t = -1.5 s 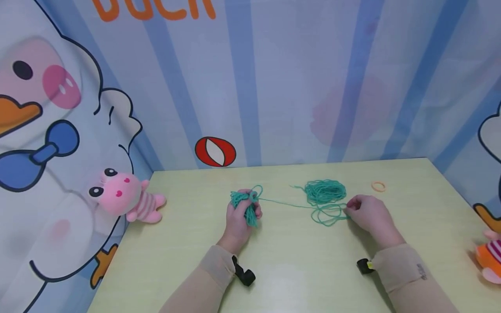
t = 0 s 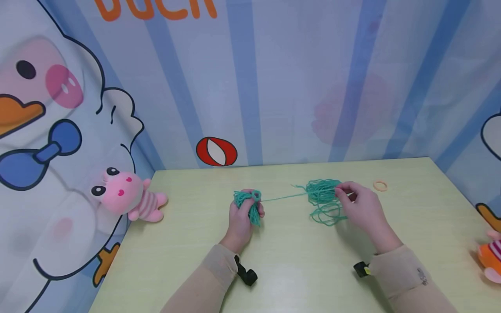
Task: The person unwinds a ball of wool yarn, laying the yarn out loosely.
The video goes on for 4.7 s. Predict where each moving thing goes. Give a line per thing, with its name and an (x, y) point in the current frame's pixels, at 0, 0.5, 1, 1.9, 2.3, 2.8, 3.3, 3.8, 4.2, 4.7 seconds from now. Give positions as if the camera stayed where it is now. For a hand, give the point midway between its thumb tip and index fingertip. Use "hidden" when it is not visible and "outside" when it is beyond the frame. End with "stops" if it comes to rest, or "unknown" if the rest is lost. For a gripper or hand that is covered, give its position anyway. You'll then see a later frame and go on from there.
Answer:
right hand: (327, 187) (344, 201) (302, 198) (299, 192) (329, 193) (343, 201) (303, 196) (279, 202) stops

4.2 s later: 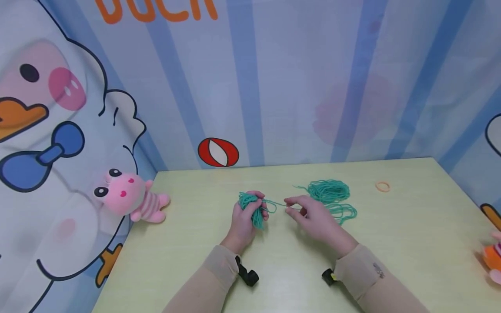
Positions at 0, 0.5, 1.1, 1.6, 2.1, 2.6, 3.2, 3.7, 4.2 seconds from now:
right hand: (282, 201) (280, 202) (332, 192) (345, 202) (300, 200) (274, 204) (324, 191) (339, 199) (305, 193)

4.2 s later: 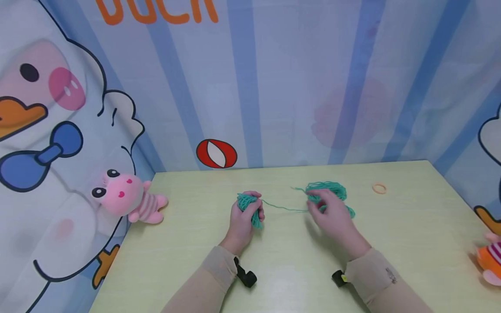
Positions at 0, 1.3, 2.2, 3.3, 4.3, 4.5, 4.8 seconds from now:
right hand: (303, 194) (336, 192) (279, 204) (335, 192) (271, 203) (269, 206) (284, 199)

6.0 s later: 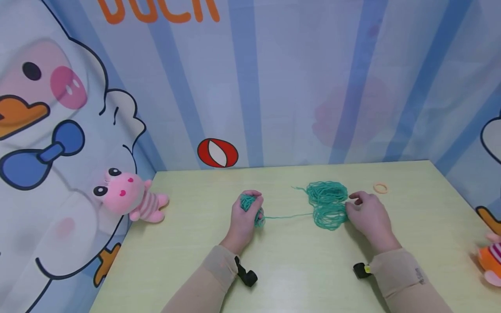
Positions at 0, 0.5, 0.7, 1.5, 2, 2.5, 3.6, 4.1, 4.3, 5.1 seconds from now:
right hand: (338, 197) (274, 212) (273, 215) (331, 190) (342, 201) (294, 195) (302, 193) (345, 193) (345, 200) (338, 199)

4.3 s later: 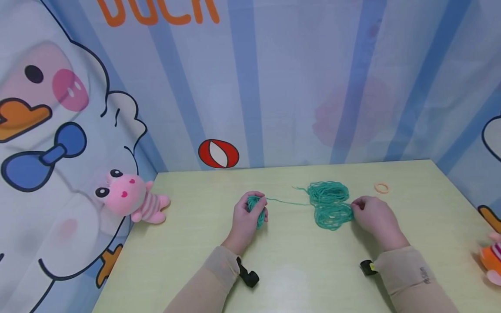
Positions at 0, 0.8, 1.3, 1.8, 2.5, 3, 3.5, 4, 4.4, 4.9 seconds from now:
right hand: (346, 200) (339, 199) (339, 197) (342, 206) (339, 200) (291, 196) (276, 200) (322, 189) (343, 194) (325, 191)

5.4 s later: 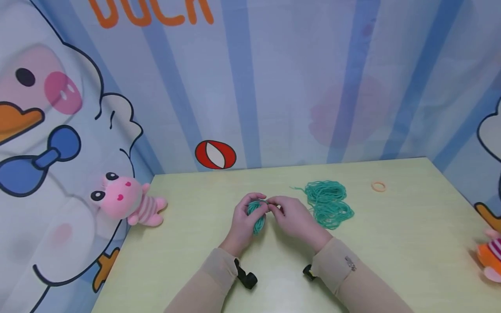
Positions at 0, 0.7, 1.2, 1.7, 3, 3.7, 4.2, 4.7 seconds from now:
right hand: (265, 199) (316, 186) (348, 194) (308, 192) (329, 187) (339, 200) (281, 197) (281, 195)

